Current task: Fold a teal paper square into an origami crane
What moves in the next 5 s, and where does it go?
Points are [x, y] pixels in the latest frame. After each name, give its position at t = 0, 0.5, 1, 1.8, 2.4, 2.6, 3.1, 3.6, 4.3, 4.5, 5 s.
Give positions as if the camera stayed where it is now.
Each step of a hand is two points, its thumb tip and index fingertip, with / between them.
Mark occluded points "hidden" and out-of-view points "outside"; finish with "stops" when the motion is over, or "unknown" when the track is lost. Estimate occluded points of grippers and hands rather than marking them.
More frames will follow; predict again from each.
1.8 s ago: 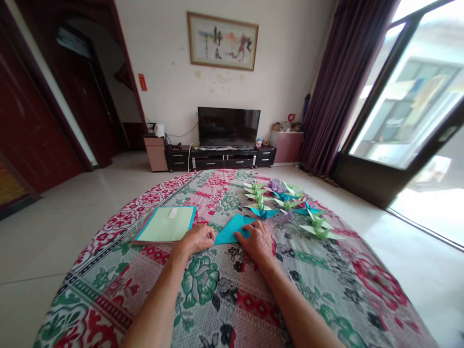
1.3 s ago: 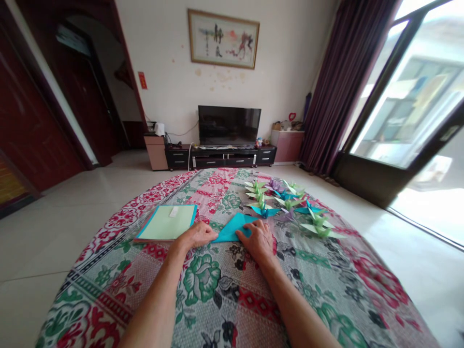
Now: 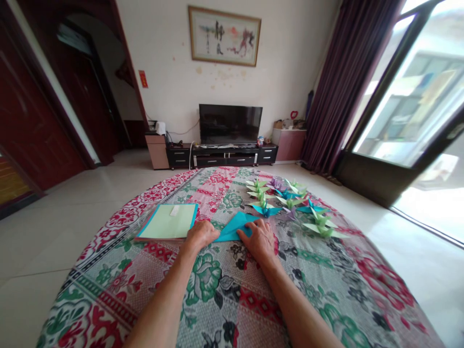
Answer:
left hand: [217, 233]/[213, 237] [217, 233]/[227, 230] [217, 233]/[228, 230] [221, 240]/[227, 230] [219, 234]/[228, 230] [217, 234]/[228, 237] [228, 238]/[228, 237] [227, 238]/[228, 237] [227, 238]/[228, 236] [227, 239]/[228, 237] [214, 240]/[227, 237]
right hand: [241, 230]/[246, 226] [241, 230]/[247, 221] [241, 230]/[244, 225] [241, 229]/[245, 225] [241, 230]/[244, 225] [241, 230]/[244, 225] [241, 231]/[246, 224] [252, 232]/[255, 227] [239, 236]/[237, 235] stops

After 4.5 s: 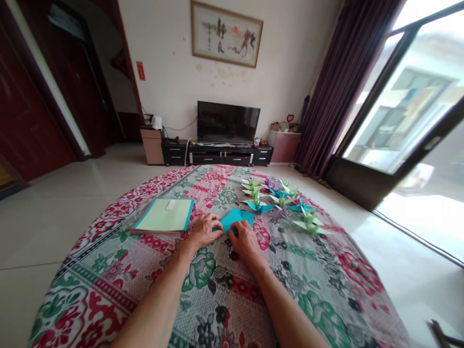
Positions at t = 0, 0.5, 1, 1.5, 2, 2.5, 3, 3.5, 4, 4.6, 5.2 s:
teal origami paper: [236, 219] [233, 220] [232, 221] [231, 222] [232, 223] [230, 222] [226, 222] [229, 226] [225, 229] stops
left hand: [221, 232]/[222, 231] [209, 233]/[221, 231] [205, 234]/[222, 227] [202, 236]/[221, 224] [212, 231]/[225, 228] [212, 224]/[221, 209] [209, 227]/[220, 213] [210, 227]/[221, 216] [210, 226]/[221, 211] [212, 224]/[216, 223] [207, 219]/[210, 208]
right hand: [232, 230]/[231, 229] [230, 230]/[232, 229] [230, 231]/[231, 227] [245, 231]/[236, 230] [241, 229]/[240, 223] [227, 231]/[244, 216] [243, 234]/[234, 219] [225, 244]/[222, 237] [232, 237]/[229, 230] [225, 240]/[229, 225] [219, 248]/[222, 236]

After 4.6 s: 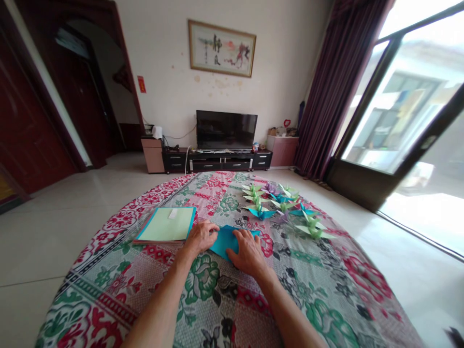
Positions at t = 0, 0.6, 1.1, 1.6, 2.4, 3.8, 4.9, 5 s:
teal origami paper: [228, 241] [225, 239] [225, 236] [226, 233] [228, 230] [234, 230] stops
left hand: [215, 232]/[219, 231] [209, 227]/[212, 216] [206, 225]/[210, 215] [206, 222]/[209, 212] [207, 222]/[208, 212] [219, 225]/[219, 226] [230, 235]/[223, 232] [230, 236]/[223, 231]
right hand: [228, 249]/[232, 233] [222, 257]/[225, 244] [216, 275]/[216, 245] [217, 267]/[219, 235] [228, 250]/[224, 249] [241, 247]/[239, 251] [246, 255]/[244, 261] [249, 256]/[243, 262]

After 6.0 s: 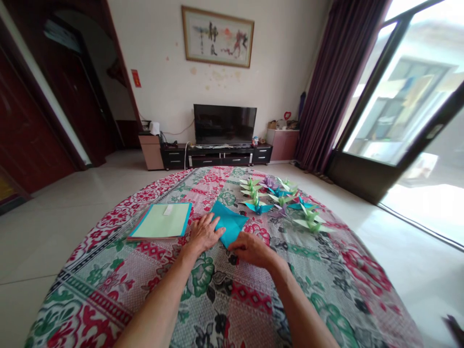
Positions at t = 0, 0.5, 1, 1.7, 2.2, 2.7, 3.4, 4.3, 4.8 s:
right hand: [238, 251]/[228, 254] [241, 254]/[236, 261] [243, 253]/[236, 261] [241, 252]/[231, 257] [242, 254]/[228, 256] [240, 255]/[228, 255] [238, 254]/[227, 253] stops

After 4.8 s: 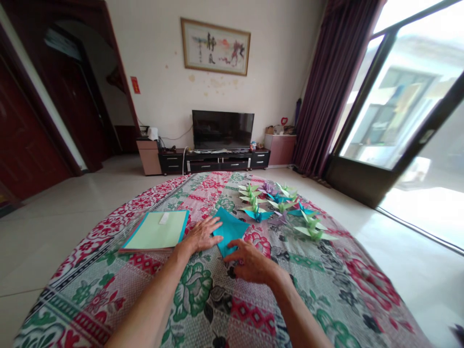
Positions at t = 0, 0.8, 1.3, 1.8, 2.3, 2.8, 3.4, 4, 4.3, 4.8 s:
left hand: [221, 238]/[222, 223] [222, 240]/[222, 223] [222, 240]/[222, 223] [222, 239]/[222, 223] [221, 238]/[222, 223] [220, 234]/[222, 224] [216, 228]/[221, 218] [216, 231]/[217, 226] [215, 230]/[216, 224] [211, 222]/[214, 222]

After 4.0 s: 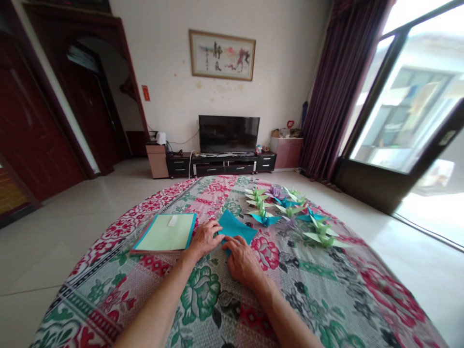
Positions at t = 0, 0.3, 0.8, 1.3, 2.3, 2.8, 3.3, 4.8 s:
teal origami paper: [236, 229] [235, 229] [235, 229] [234, 229] [233, 231] [225, 232] [225, 235] [227, 230]
left hand: [223, 235]/[224, 230] [222, 234]/[223, 228] [217, 225]/[220, 225] [215, 222]/[218, 222] [222, 241]/[220, 235] [204, 244]/[209, 224] [214, 256]/[224, 252] [212, 234]/[211, 227]
right hand: [233, 258]/[223, 250] [233, 258]/[222, 250] [233, 257]/[223, 250] [233, 257]/[223, 250] [226, 251]/[229, 245] [234, 254]/[228, 252] [244, 248]/[238, 250] [239, 244]/[237, 248]

